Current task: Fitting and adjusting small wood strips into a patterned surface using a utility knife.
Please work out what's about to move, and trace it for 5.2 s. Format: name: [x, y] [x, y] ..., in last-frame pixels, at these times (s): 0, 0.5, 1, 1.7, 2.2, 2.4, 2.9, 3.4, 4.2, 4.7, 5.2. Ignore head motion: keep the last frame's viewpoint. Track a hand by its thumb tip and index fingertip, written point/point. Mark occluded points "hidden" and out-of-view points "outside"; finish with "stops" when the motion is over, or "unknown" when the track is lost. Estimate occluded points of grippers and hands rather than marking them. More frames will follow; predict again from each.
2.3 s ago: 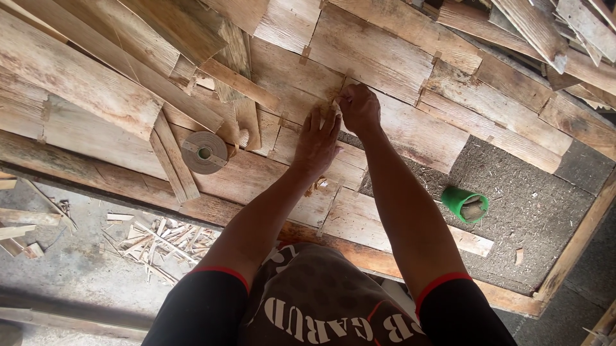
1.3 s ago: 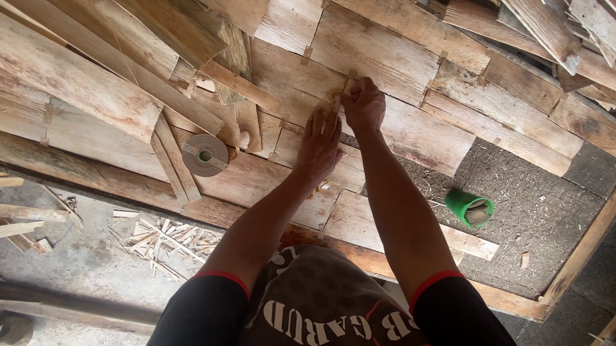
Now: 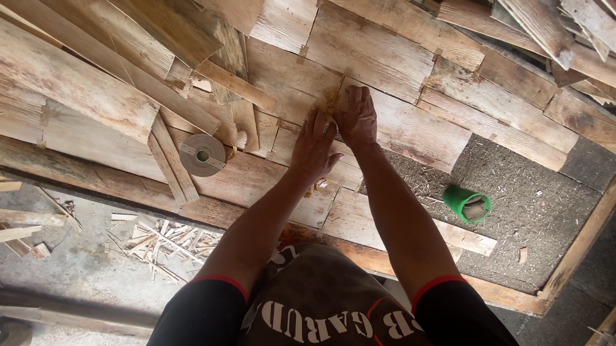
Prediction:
small piece of brown paper tape: hidden hidden [331, 190] [328, 211] [354, 229] [380, 228] [438, 234] [481, 215] [464, 205] [481, 217] [470, 209]
left hand: [343, 155]/[332, 118] [306, 151]/[300, 137] [279, 210]/[274, 204] [321, 214]/[317, 212] [348, 217]/[348, 209] [373, 223]/[373, 214] [441, 234]/[436, 231] [476, 207]/[473, 205] [468, 196]/[445, 181] [478, 209]/[476, 197] [462, 205]/[464, 194]
right hand: [330, 111]/[348, 89] [352, 131]/[363, 108] [330, 191]/[334, 185] [338, 212]/[337, 207] [362, 243]/[364, 239] [388, 244]/[388, 230] [439, 238]/[438, 235] [479, 217]/[492, 217] [471, 214]/[482, 213] [488, 221]/[503, 219] [479, 214]/[492, 215]

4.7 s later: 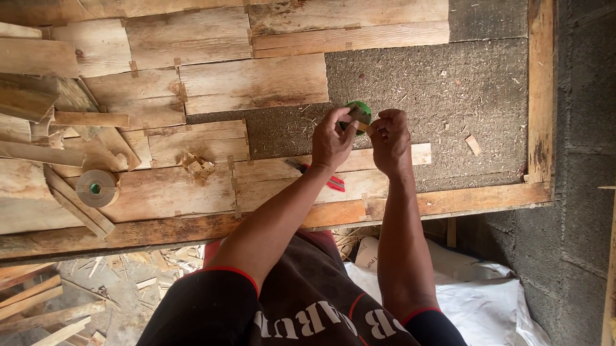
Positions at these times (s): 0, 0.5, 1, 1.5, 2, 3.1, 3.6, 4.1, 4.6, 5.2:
small piece of brown paper tape: [363, 127] [358, 127] [355, 129] [299, 145] [210, 145] [149, 84] [153, 84] [157, 85] [163, 84] [156, 79]
left hand: [354, 120]/[346, 111] [351, 127]/[344, 116] [347, 129]/[344, 117] [300, 144]/[295, 134] [220, 144]/[212, 139] [164, 106]/[147, 83] [161, 114]/[152, 85] [172, 113]/[164, 86] [171, 113]/[163, 84] [170, 111]/[157, 83]
right hand: [372, 127]/[382, 116] [369, 126]/[380, 120] [363, 123]/[368, 125] [314, 136]/[315, 134] [218, 143]/[225, 145] [164, 81]/[164, 80] [169, 81]/[172, 81] [168, 83]/[172, 81] [182, 81]/[183, 77] [173, 80]/[181, 73]

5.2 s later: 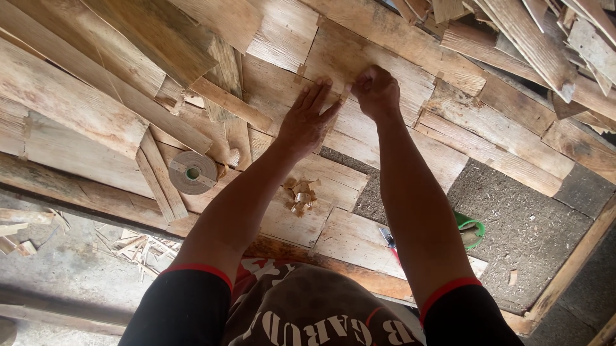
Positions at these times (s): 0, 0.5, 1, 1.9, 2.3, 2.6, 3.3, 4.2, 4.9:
small piece of brown paper tape: [346, 91] [342, 98] hidden hidden [359, 98] stops
small piece of brown paper tape: hidden hidden hidden hidden hidden hidden hidden [330, 201] [360, 242]
left hand: [326, 120]/[342, 94] [326, 122]/[334, 89] [326, 120]/[333, 88] [325, 117]/[337, 90] [327, 114]/[336, 84] [326, 112]/[338, 83] [309, 122]/[305, 101] [277, 231]/[273, 220] [348, 227]/[349, 223]
right hand: [347, 88]/[361, 88] [341, 95]/[361, 84] [339, 100]/[362, 81] [342, 88]/[361, 84] [344, 110]/[362, 82] [348, 160]/[356, 149] [364, 226]/[367, 221] [328, 203]/[332, 201] [374, 259]/[372, 258]

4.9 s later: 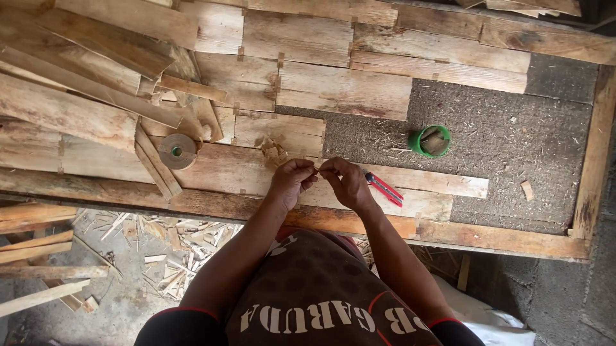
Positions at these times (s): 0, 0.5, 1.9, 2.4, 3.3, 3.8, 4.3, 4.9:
small piece of brown paper tape: [318, 170] [363, 170] [416, 145] [428, 151] [417, 145] [413, 144] [386, 137] [330, 107]
left hand: [310, 167]/[311, 165] [358, 167]/[360, 157] [418, 139]/[398, 130] [415, 140]/[395, 134] [411, 144]/[407, 131] [409, 144]/[407, 131] [378, 139]/[376, 136] [327, 115]/[319, 109]
right hand: [325, 171]/[323, 171] [374, 175]/[371, 167] [424, 142]/[436, 138] [436, 156]/[446, 150] [433, 147]/[441, 141] [424, 142]/[427, 144] [391, 136]/[396, 129] [339, 97]/[340, 98]

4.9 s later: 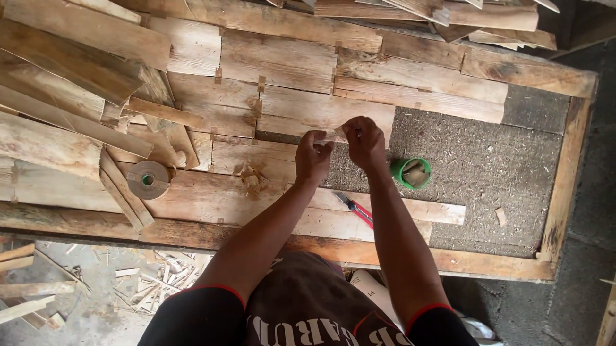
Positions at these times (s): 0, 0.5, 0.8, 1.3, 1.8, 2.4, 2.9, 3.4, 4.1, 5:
small piece of brown paper tape: [336, 135] [331, 93] [329, 88] [328, 86] [329, 84] [329, 84] [327, 80] [327, 78] [328, 80] [324, 81]
left hand: [332, 142]/[324, 135] [313, 117]/[318, 94] [321, 116]/[319, 89] [322, 117]/[328, 90] [323, 115]/[327, 88] [322, 113]/[327, 86] [325, 110]/[325, 74] [328, 115]/[327, 77] [326, 115]/[328, 82] [325, 116]/[327, 83]
right hand: [346, 127]/[347, 128] [335, 96]/[337, 96] [333, 87]/[337, 88] [332, 82]/[337, 85] [335, 82]/[338, 80] [331, 86]/[344, 80] [333, 84]/[342, 78] [329, 83]/[342, 80] [335, 79]/[343, 80] [329, 84]/[344, 79]

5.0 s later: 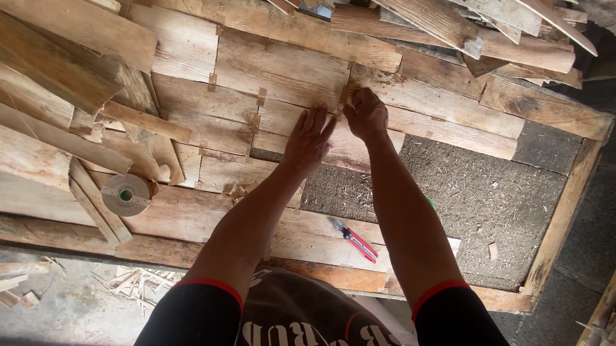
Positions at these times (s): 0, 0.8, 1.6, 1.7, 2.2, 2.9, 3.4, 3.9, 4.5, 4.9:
green plastic cup with sponge: [431, 204] [431, 204] [431, 204] [431, 204] [431, 204] [431, 204] [431, 204] [406, 197] [443, 195] [466, 199]
narrow wood veneer strip: [147, 122] [147, 122] [147, 122] [147, 122] [132, 104] [168, 136] [189, 168] [216, 172] [199, 180] [200, 181]
left hand: [332, 145]/[339, 113] [333, 144]/[330, 113] [223, 146]/[223, 143] [187, 151]/[177, 154] [172, 116]/[164, 116] [244, 164]/[242, 164] [254, 223]/[250, 224] [254, 237]/[250, 236] [252, 243]/[247, 242] [260, 241]/[255, 241]
right hand: [339, 106]/[356, 103] [334, 129]/[354, 96] [337, 264]/[347, 251] [337, 268]/[346, 254] [340, 249]/[349, 235] [344, 245]/[350, 238] [337, 246]/[349, 235] [376, 215]/[437, 207] [427, 211]/[472, 200] [451, 211]/[500, 207]

